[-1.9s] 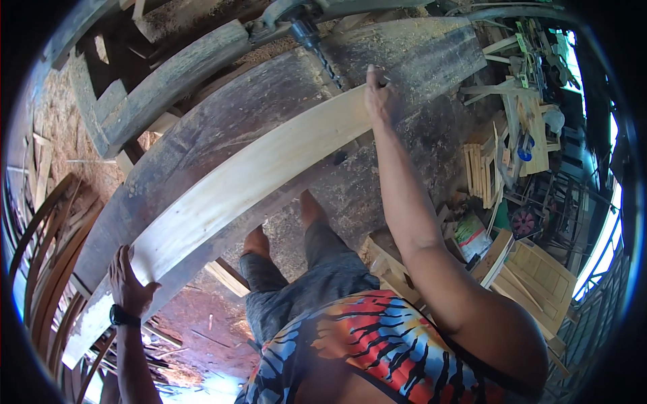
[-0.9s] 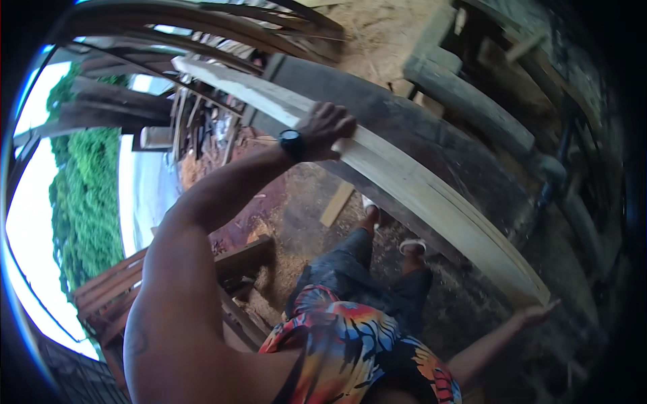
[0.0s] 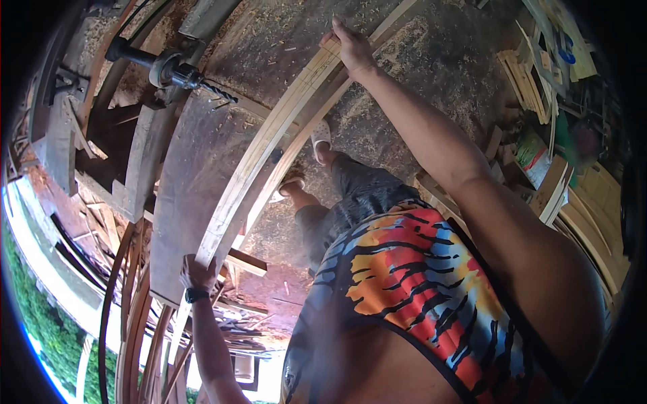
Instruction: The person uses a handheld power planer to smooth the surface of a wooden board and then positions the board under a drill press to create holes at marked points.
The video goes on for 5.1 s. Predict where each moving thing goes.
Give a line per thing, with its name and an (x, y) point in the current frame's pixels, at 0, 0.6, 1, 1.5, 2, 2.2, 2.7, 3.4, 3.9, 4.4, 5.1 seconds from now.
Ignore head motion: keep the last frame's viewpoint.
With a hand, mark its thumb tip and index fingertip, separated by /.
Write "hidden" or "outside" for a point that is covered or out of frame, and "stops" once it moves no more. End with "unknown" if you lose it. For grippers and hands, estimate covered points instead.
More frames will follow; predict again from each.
right hand: (335, 22)/(325, 43) (337, 22)/(324, 41) (337, 23)/(324, 43) (337, 23)/(326, 44) (338, 25)/(325, 41) (339, 25)/(329, 41) (344, 30)/(340, 42) (346, 33)/(360, 41) stops

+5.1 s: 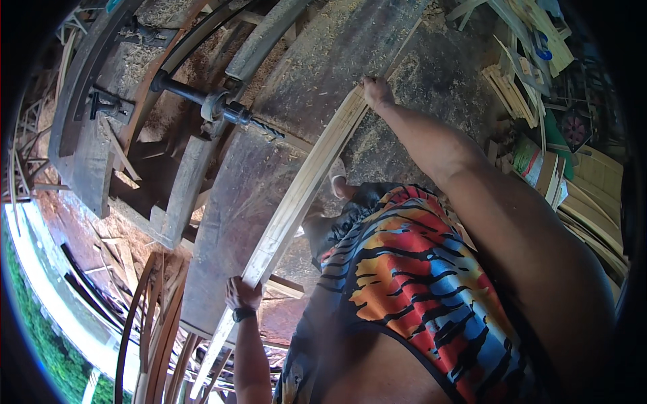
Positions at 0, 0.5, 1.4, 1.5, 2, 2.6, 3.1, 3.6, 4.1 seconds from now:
long pale wooden board: (286, 214) (287, 215) (286, 217) (286, 218) (285, 217) (290, 208) (298, 185) (288, 191) (292, 194)
right hand: (362, 77)/(372, 82) (363, 77)/(371, 82) (363, 76)/(372, 81) (361, 76)/(371, 80) (361, 77)/(370, 81) (357, 79)/(360, 87) (361, 82)/(362, 85) (350, 84)/(351, 86) (361, 79)/(363, 84)

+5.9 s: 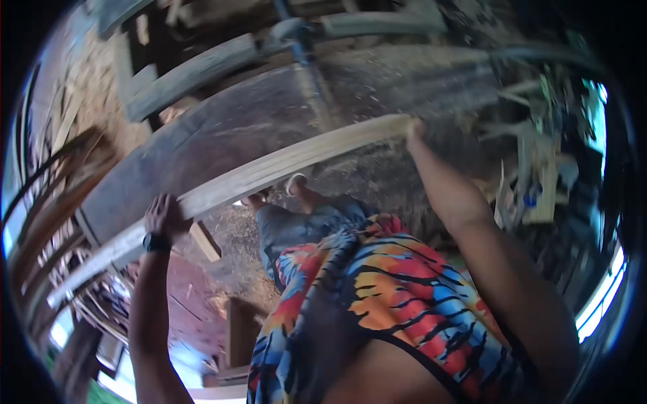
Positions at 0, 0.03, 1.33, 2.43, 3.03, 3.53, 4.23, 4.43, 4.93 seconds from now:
long pale wooden board: (238, 182) (230, 191) (254, 174) (286, 158) (284, 160) (286, 157) (282, 159) stops

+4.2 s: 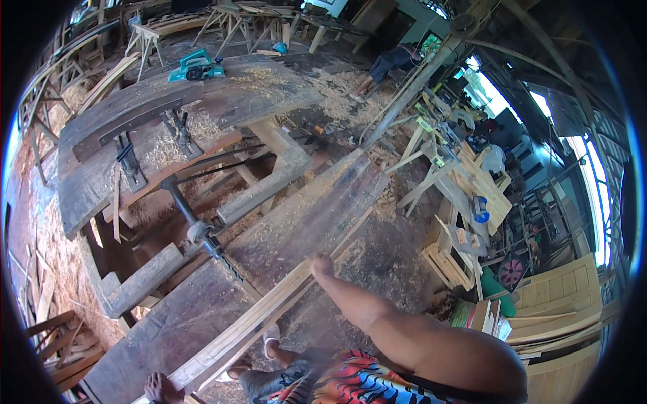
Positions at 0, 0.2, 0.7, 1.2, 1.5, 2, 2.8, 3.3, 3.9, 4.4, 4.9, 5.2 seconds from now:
long pale wooden board: (238, 331) (237, 331) (240, 334) (211, 341) (218, 345) (222, 342) (221, 340) (220, 338) (202, 334) (187, 330) (193, 347) (196, 359)
left hand: (180, 389)/(165, 381) (180, 389)/(165, 382) (183, 391)/(167, 381) (175, 385)/(161, 377) (175, 394)/(162, 388) (176, 395)/(162, 391) (175, 394)/(162, 389) (176, 393)/(162, 388) (177, 381)/(162, 364) (180, 367)/(171, 358) (181, 370)/(173, 360) (180, 379)/(170, 370)
right hand: (314, 252)/(319, 258) (314, 251)/(319, 258) (317, 252)/(323, 256) (324, 240)/(321, 239) (326, 243)/(322, 243) (325, 243)/(324, 244) (328, 242)/(324, 241) (329, 239)/(324, 238) (322, 229)/(324, 228) (310, 223)/(318, 219) (306, 265)/(307, 250) (257, 318)/(270, 293)

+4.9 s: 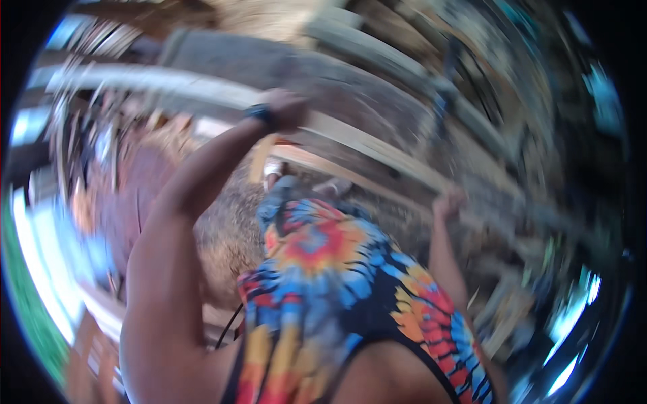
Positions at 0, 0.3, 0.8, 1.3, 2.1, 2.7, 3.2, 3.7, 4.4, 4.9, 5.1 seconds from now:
long pale wooden board: (318, 123) (321, 132) (331, 134) (301, 124) (367, 162) (385, 175) (331, 147) (331, 145) (383, 165) (348, 160) (337, 156)
left hand: (296, 120)/(303, 109) (286, 124)/(290, 109) (280, 125)/(286, 104) (263, 124)/(273, 105) (331, 162)/(343, 141) (369, 177)/(400, 160) (235, 121)/(258, 92) (187, 113)/(190, 87) (361, 171)/(369, 150) (242, 127)/(248, 112) (212, 123)/(220, 105)
right hand: (439, 195)/(451, 190) (399, 173)/(422, 175) (430, 205)/(455, 196) (381, 257)/(382, 257) (325, 274)/(326, 272) (262, 285)/(265, 281) (307, 288)/(309, 284) (320, 290)/(324, 284) (334, 297)/(333, 291) (345, 283)/(347, 279) (375, 260)/(382, 254)

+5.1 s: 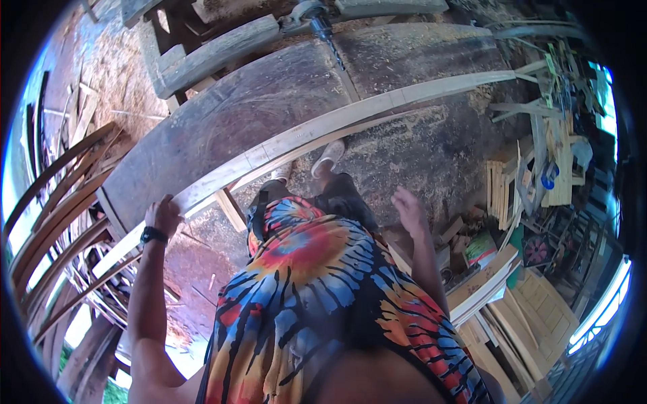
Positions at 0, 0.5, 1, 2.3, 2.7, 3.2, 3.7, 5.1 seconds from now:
long pale wooden board: (288, 141) (336, 123) (363, 108) (367, 94) (384, 95) (392, 100) stops
left hand: (178, 215)/(170, 198) (250, 183)/(246, 160) (348, 121)/(339, 103) (258, 139)/(256, 142) (300, 114)/(297, 108) (338, 128)/(309, 96) (325, 130)/(306, 91) (328, 126)/(306, 89)
right hand: (394, 199)/(398, 187) (413, 123)/(417, 88) (404, 111)/(392, 76) (453, 67)/(463, 72) (456, 50)/(464, 64) (461, 50)/(468, 61) stops

